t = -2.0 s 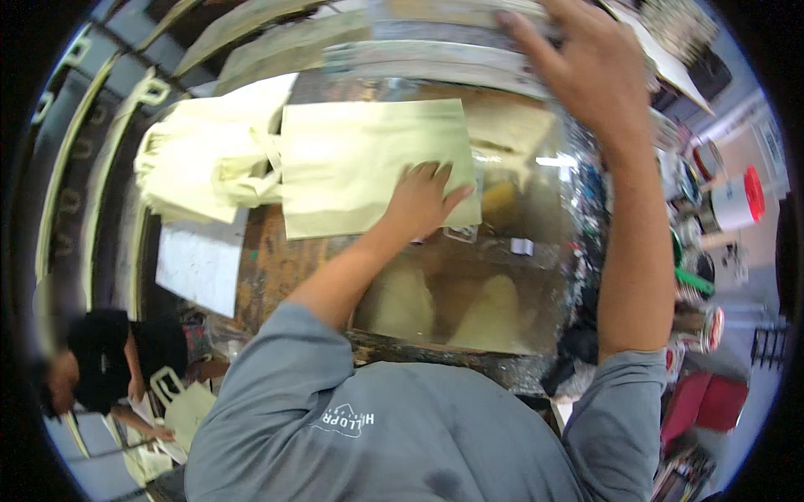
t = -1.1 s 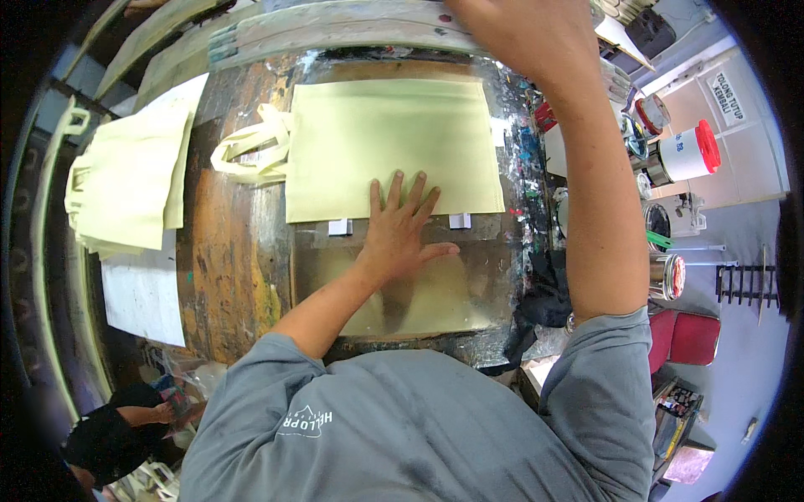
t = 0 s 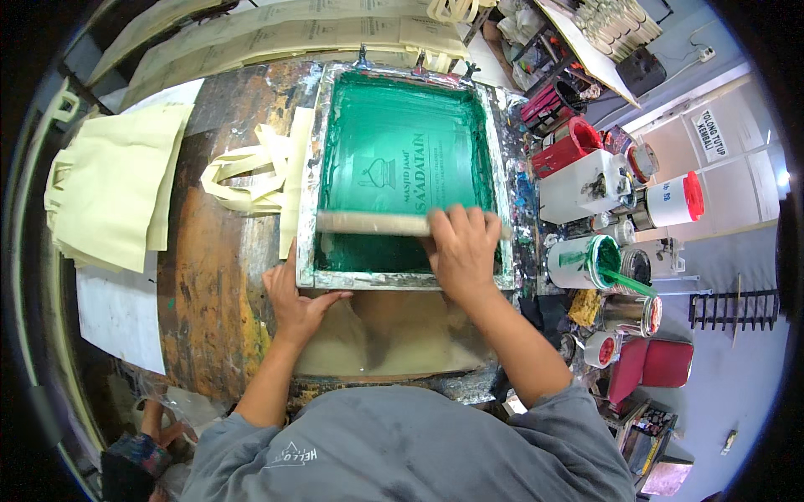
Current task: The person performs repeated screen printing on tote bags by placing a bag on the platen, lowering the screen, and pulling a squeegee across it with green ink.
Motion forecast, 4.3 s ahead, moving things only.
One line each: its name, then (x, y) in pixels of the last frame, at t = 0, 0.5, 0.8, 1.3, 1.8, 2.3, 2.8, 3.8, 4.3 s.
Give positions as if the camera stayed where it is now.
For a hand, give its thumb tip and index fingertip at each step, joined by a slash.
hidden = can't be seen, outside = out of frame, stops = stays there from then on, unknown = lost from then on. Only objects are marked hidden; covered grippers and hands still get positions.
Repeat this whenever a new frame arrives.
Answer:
screen printing frame with green ink: (407, 176) (404, 175) (405, 177) (405, 177) (405, 177) (409, 172) (404, 65) (441, 66) (450, 66)
wooden squeegee: (408, 225) (405, 92) (399, 85) (404, 131) (401, 216) (409, 236) (434, 18) (449, 16) hidden
pale yellow tote bag: (291, 178) (291, 178) (291, 178) (291, 178) (291, 178) (291, 178) (388, 180) (188, 207) (141, 295)
left hand: (349, 297)/(296, 239) (345, 293)/(285, 241) (396, 140)/(363, 75) (404, 134)/(367, 123) (403, 242)/(367, 206) (322, 273)/(285, 237) (301, 226)/(282, 227) (48, 238)/(48, 231) (204, 235)/(162, 190)
right hand: (430, 239)/(433, 223) (430, 115)/(438, 83) (419, 105)/(423, 75) (424, 151)/(427, 121) (427, 236)/(427, 211) (414, 261)/(451, 223) (488, 11)/(546, 70) outside/(522, 53) outside/(539, 41)

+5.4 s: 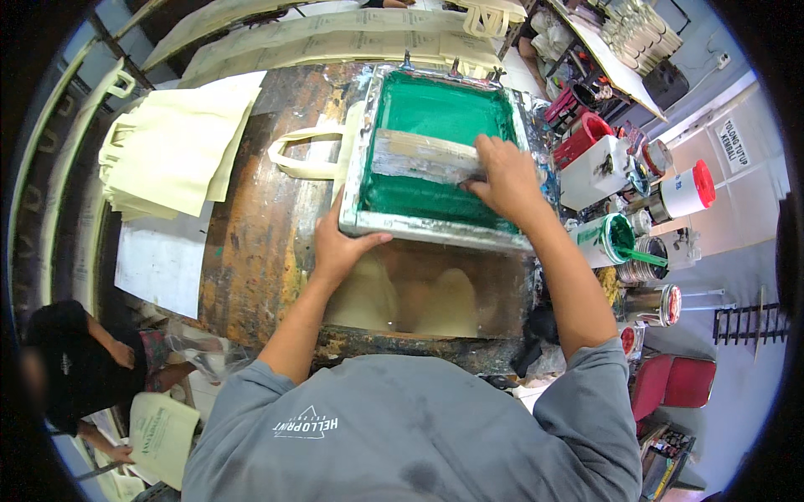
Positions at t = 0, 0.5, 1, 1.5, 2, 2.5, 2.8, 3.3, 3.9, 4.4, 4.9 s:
screen printing frame with green ink: (440, 157) (434, 157) (439, 154) (439, 154) (439, 154) (440, 157) (447, 132) (465, 83) (432, 71) (430, 65) (425, 57)
wooden squeegee: (440, 158) (438, 172) (444, 83) (443, 90) (436, 185) (435, 226) (443, 187) (468, 48) (449, 40) (455, 31) (449, 27)
pale yellow tote bag: (342, 153) (342, 153) (342, 153) (342, 153) (342, 153) (342, 153) (342, 153) (430, 165) (265, 169) (150, 211) (150, 211)
left hand: (388, 238)/(351, 189) (386, 260)/(346, 205) (392, 230)/(351, 174) (448, 87)/(420, 76) (437, 196)/(406, 178) (376, 251)/(347, 201) (374, 218)/(334, 175) (357, 207)/(335, 196) (163, 162)/(161, 151) (167, 174)/(150, 163) (228, 148)/(211, 141)
right hand: (471, 186)/(480, 152) (458, 189)/(464, 170) (467, 99)/(469, 74) (460, 103)/(464, 80) (461, 205)/(460, 180) (438, 245)/(457, 222) (446, 209)/(480, 187) (482, 41)/(526, 73) (488, 49)/(522, 53) (497, 37)/(531, 37) (490, 34)/(531, 50)

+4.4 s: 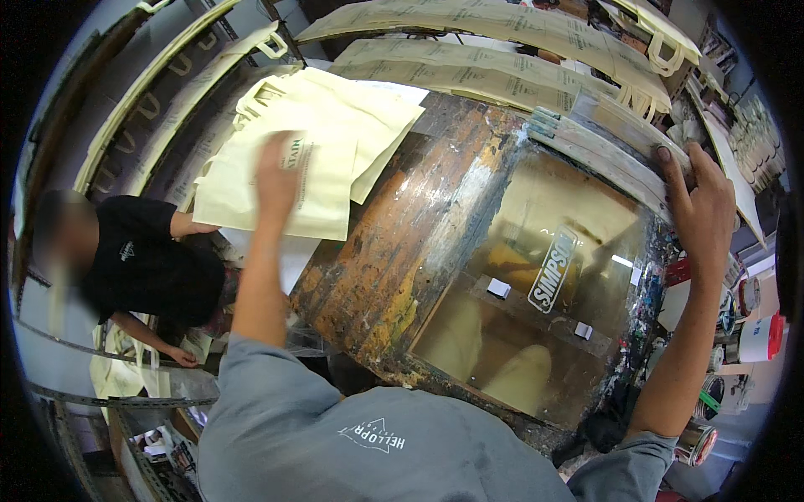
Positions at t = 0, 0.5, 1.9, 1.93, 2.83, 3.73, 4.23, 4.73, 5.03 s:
screen printing frame with green ink: (601, 157) (600, 151) (625, 173) (627, 175) (649, 179) (624, 197) (583, 232) (575, 238) (571, 235)
wooden squeegee: (628, 128) (626, 126) (630, 131) (632, 133) hidden hidden (586, 233) (561, 299) (563, 275)
pale yellow tote bag: hidden (324, 127) (475, 191) (488, 199) (554, 244) (562, 251) (495, 199) stops
left hand: (305, 155)/(290, 137) (370, 152)/(355, 138) (548, 217)/(542, 215) (558, 223)/(553, 219) (556, 211)/(570, 173) (547, 316)/(566, 291) (514, 272)/(494, 222) (493, 313)/(475, 250) (491, 314)/(470, 252)
right hand: (664, 151)/(687, 155) (661, 148)/(686, 172) (652, 148)/(676, 171) (652, 146)/(676, 175) (661, 126)/(683, 164) (658, 135)/(674, 164) (600, 264)/(623, 237) (570, 324)/(586, 305) (575, 293)/(587, 278)

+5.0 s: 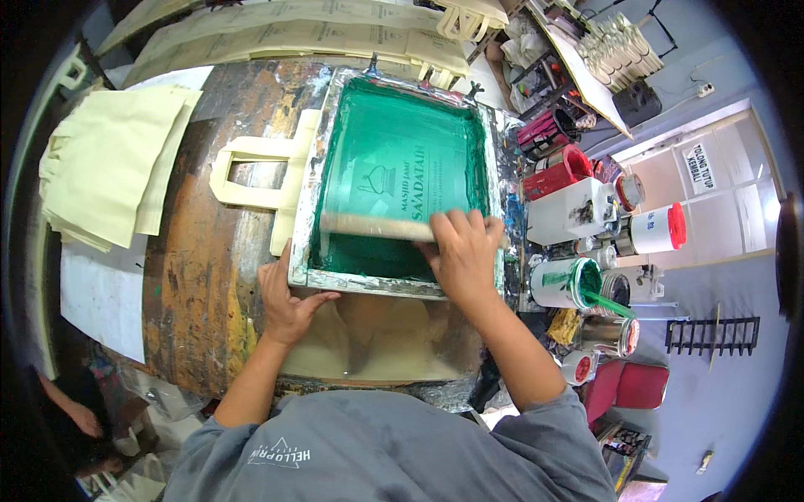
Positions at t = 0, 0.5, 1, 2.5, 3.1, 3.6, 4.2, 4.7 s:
screen printing frame with green ink: (402, 182) (402, 184) (408, 192) (408, 192) (424, 152) (438, 110) (441, 87) (451, 84)
wooden squeegee: (404, 230) (402, 100) (408, 104) (393, 268) (432, 115) (458, 78) (463, 48) hidden
pale yellow tote bag: (289, 176) (289, 176) (289, 176) (289, 176) (289, 176) (392, 195) (155, 158) (131, 433)
pale yellow tote bag: hidden hidden hidden hidden hidden hidden (420, 223) (402, 203)
left hand: (337, 297)/(289, 239) (329, 293)/(284, 237) (419, 105)/(382, 83) (343, 292)/(312, 244) (317, 201)/(268, 160) (278, 208)/(268, 208) (51, 217)/(51, 219) (433, 318)/(433, 254)
right hand: (424, 244)/(434, 226) (423, 125)/(431, 95) (421, 123)/(429, 96) (400, 287)/(416, 262) (458, 149)/(511, 140) (484, 79)/(527, 110) (485, 54)/(525, 71) (492, 20)/(533, 76)

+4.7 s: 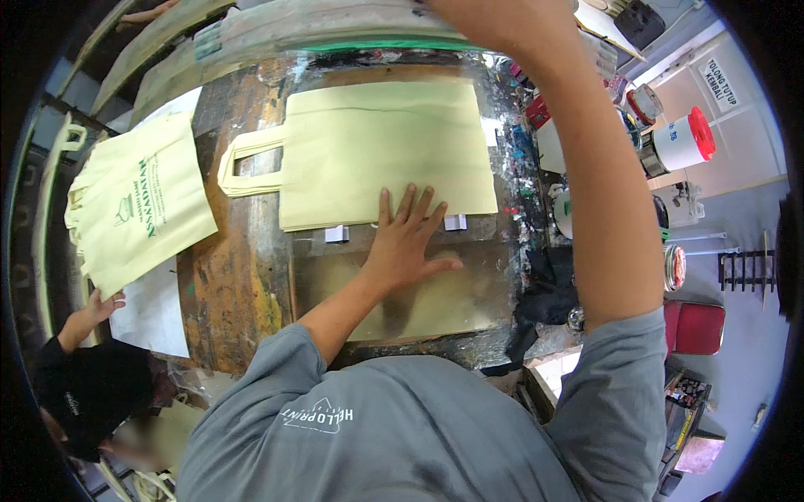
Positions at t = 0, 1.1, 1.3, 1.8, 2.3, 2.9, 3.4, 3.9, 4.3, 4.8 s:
screen printing frame with green ink: (389, 28) (386, 122) (393, 136) (391, 135) (392, 142) (392, 142) (392, 142) (392, 142) (390, 135) (363, 92)
wooden squeegee: hidden (386, 120) (395, 145) (398, 156) (383, 52) (396, 55) (396, 80) (402, 186) (400, 217) (365, 45)
pale yellow tote bag: (387, 153) (281, 158) stops
left hand: (454, 267)/(441, 200) (339, 203)/(277, 163) (357, 244)/(300, 198) (355, 261)/(297, 214) (341, 234)/(285, 184) (397, 57)/(358, 53) (394, 88)/(353, 81) (398, 198)/(356, 186) (336, 253)/(297, 212) (314, 173)/(249, 144)
right hand: outside (423, 146)/(437, 97) (436, 173)/(438, 132) (432, 163)/(422, 146) (418, 69)/(413, 42) (423, 72)/(429, 44) (424, 100)/(431, 74) (435, 201)/(445, 171) (425, 239)/(447, 212) (429, 63)/(496, 60)

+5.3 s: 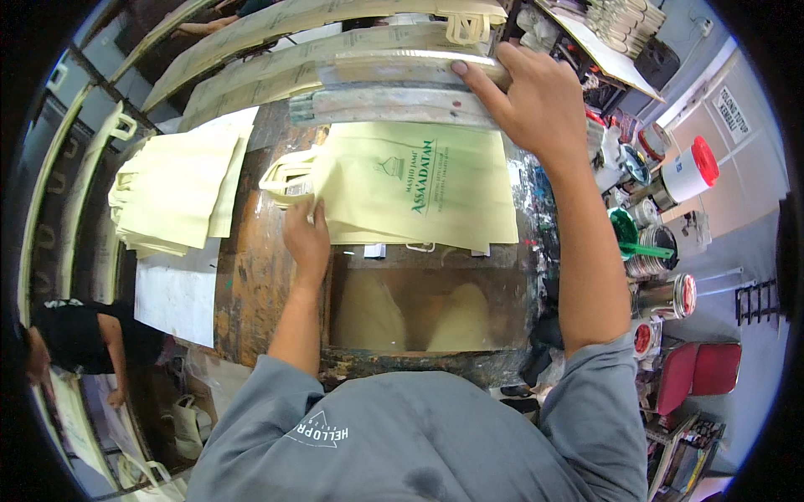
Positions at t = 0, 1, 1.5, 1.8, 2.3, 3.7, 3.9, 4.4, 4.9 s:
screen printing frame with green ink: (421, 103) (429, 83) (419, 88) (428, 162) (428, 172) (432, 176) (432, 176) (435, 174) (426, 134)
wooden squeegee: (427, 68) hidden hidden (431, 155) (436, 223) (436, 156) (432, 213) (428, 247) (426, 99)
pale yellow tote bag: (417, 182) (198, 195) (198, 195) (198, 195) (198, 195) hidden hidden hidden hidden
pale yellow tote bag: hidden (422, 188) (330, 181) stops
left hand: (321, 198)/(313, 202) (480, 280)/(468, 222) (462, 231)/(421, 172) (380, 228)/(344, 190) (386, 280)/(343, 232) (428, 160)/(394, 149) (424, 215)/(390, 202) (368, 273)/(338, 239) (361, 206)/(316, 172)
right hand: (460, 66)/(508, 70) (446, 32)/(505, 59) (448, 59)/(494, 74) (479, 174)/(489, 140) (474, 230)/(478, 214) (463, 171)/(469, 148) (466, 223)/(469, 198) (447, 271)/(471, 245) (458, 109)/(510, 108)

